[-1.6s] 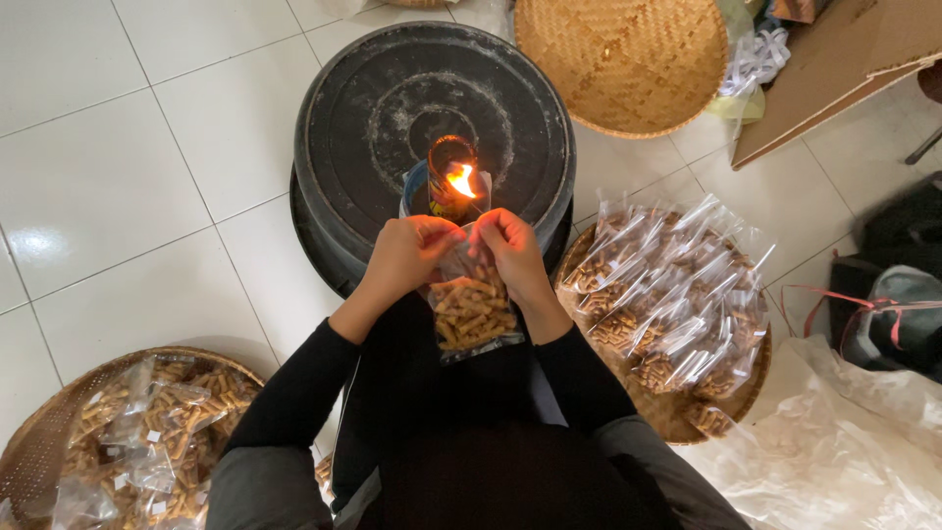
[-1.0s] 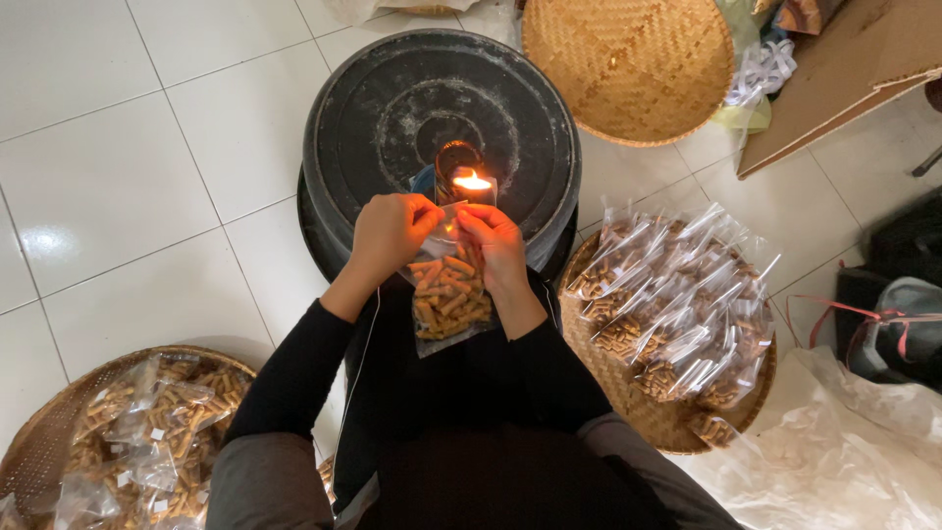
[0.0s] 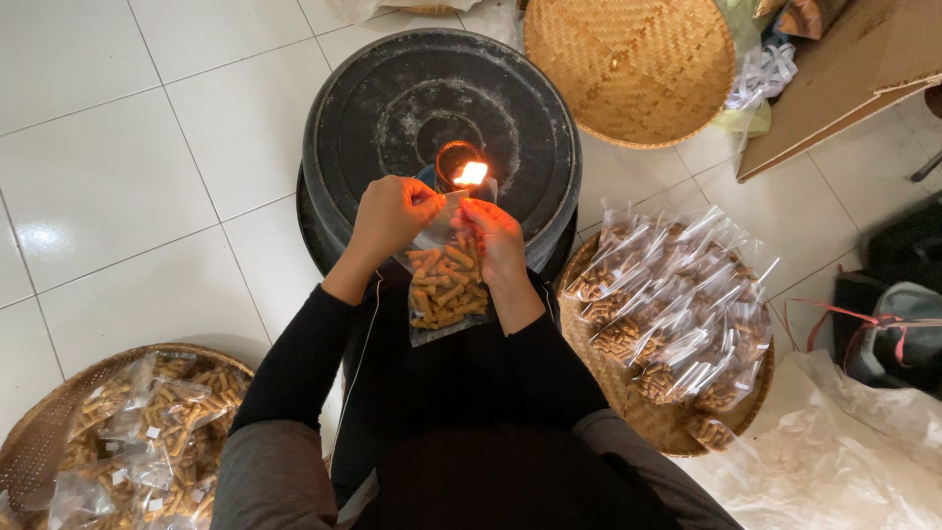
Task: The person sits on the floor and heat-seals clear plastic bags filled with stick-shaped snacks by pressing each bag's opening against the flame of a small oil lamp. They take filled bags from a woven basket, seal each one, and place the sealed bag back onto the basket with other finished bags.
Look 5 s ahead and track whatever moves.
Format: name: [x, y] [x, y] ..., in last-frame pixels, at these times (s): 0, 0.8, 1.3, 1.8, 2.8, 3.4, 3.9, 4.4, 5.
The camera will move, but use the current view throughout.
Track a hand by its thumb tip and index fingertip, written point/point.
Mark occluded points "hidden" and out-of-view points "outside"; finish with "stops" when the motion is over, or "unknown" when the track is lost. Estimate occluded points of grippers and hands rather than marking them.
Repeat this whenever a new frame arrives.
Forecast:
clear plastic bag of snack sticks: [446, 277] [447, 273] [450, 270] [455, 265] [452, 266] [459, 261] [462, 258] [467, 255] [471, 253]
left hand: [438, 200]/[432, 206] [435, 196]/[435, 203] [433, 196]/[437, 200] [433, 194]/[437, 200] [428, 195]/[426, 206] [428, 194]/[431, 196] [432, 194]/[427, 175] [427, 196]/[412, 165] [430, 194]/[413, 167]
right hand: [472, 202]/[465, 199] [473, 201]/[465, 198] [480, 200]/[472, 200] [487, 195]/[480, 197] [480, 198]/[474, 195] [491, 190]/[484, 191] [497, 188]/[491, 188] [501, 186]/[497, 187] [504, 185]/[500, 187]

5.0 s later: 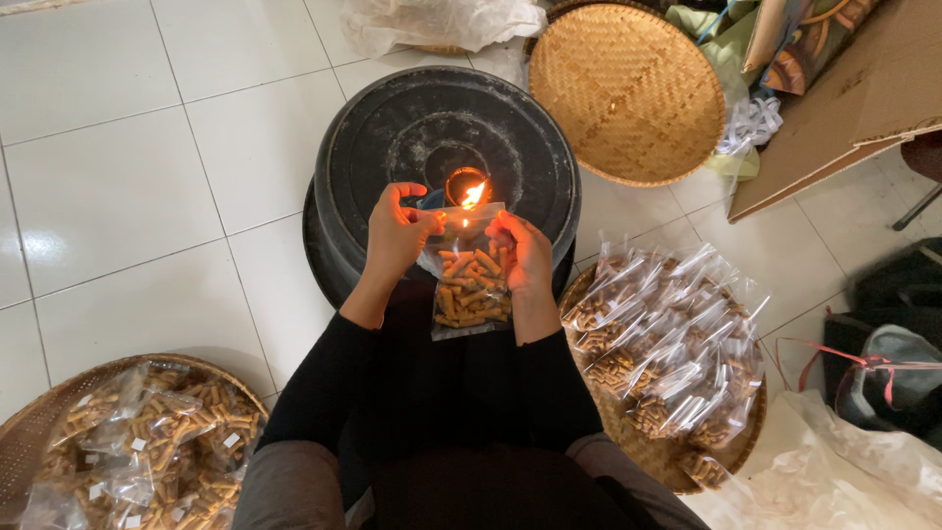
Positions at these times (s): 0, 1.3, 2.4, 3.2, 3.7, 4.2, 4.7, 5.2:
clear plastic bag of snack sticks: [471, 277] [489, 271] [504, 271] [512, 274] [498, 271] [487, 274] [474, 278] [467, 283]
left hand: [435, 218]/[420, 191] [447, 220]/[432, 196] [464, 224]/[434, 208] [467, 224]/[438, 213] [449, 223]/[422, 212] [432, 229]/[403, 221] [416, 237]/[388, 232] [406, 248]/[376, 243]
right hand: [506, 213]/[502, 215] [527, 211]/[525, 212] [546, 213]/[542, 214] [554, 218]/[552, 217] [538, 212]/[535, 213] [522, 211]/[518, 211] [506, 212]/[502, 212] [496, 217]/[489, 215]

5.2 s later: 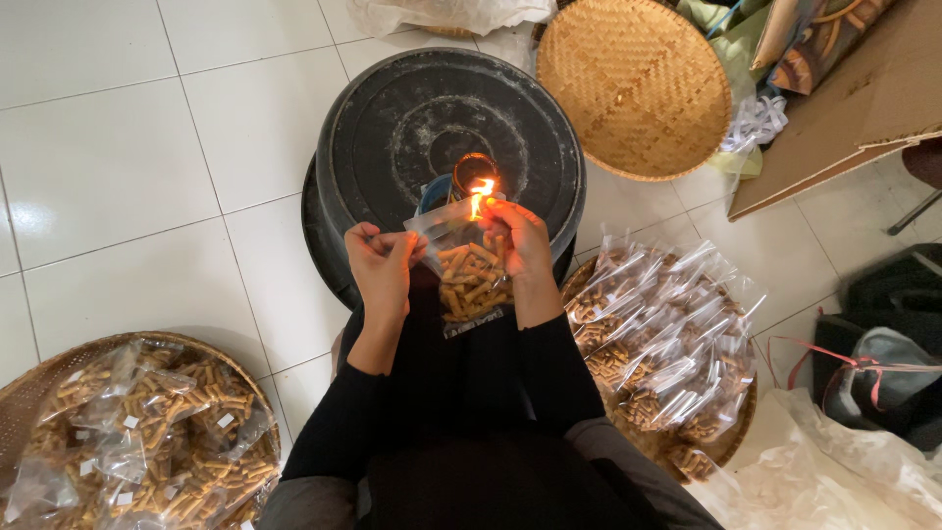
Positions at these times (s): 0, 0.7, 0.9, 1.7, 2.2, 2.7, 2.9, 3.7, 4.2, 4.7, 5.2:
clear plastic bag of snack sticks: [468, 271] [484, 262] [490, 260] [511, 260] [522, 259] [507, 256] [502, 255] [473, 269] [463, 312] [474, 335] [474, 340]
left hand: [408, 234]/[378, 227] [431, 219]/[404, 213] [437, 218]/[411, 210] [460, 213]/[435, 201] [474, 212]/[450, 198] [454, 212]/[429, 202] [449, 212]/[421, 205] [414, 231]/[385, 225] [418, 282]/[393, 248] [463, 317]/[467, 309] [464, 322]/[473, 318]
right hand: [499, 205]/[492, 203] [520, 198]/[515, 203] [527, 198]/[523, 203] [553, 200]/[546, 206] [567, 203]/[563, 204] [547, 195]/[541, 199] [541, 192]/[535, 197] [505, 206]/[500, 205] [517, 275]/[521, 269] [532, 321]/[530, 288] [509, 331]/[524, 269]

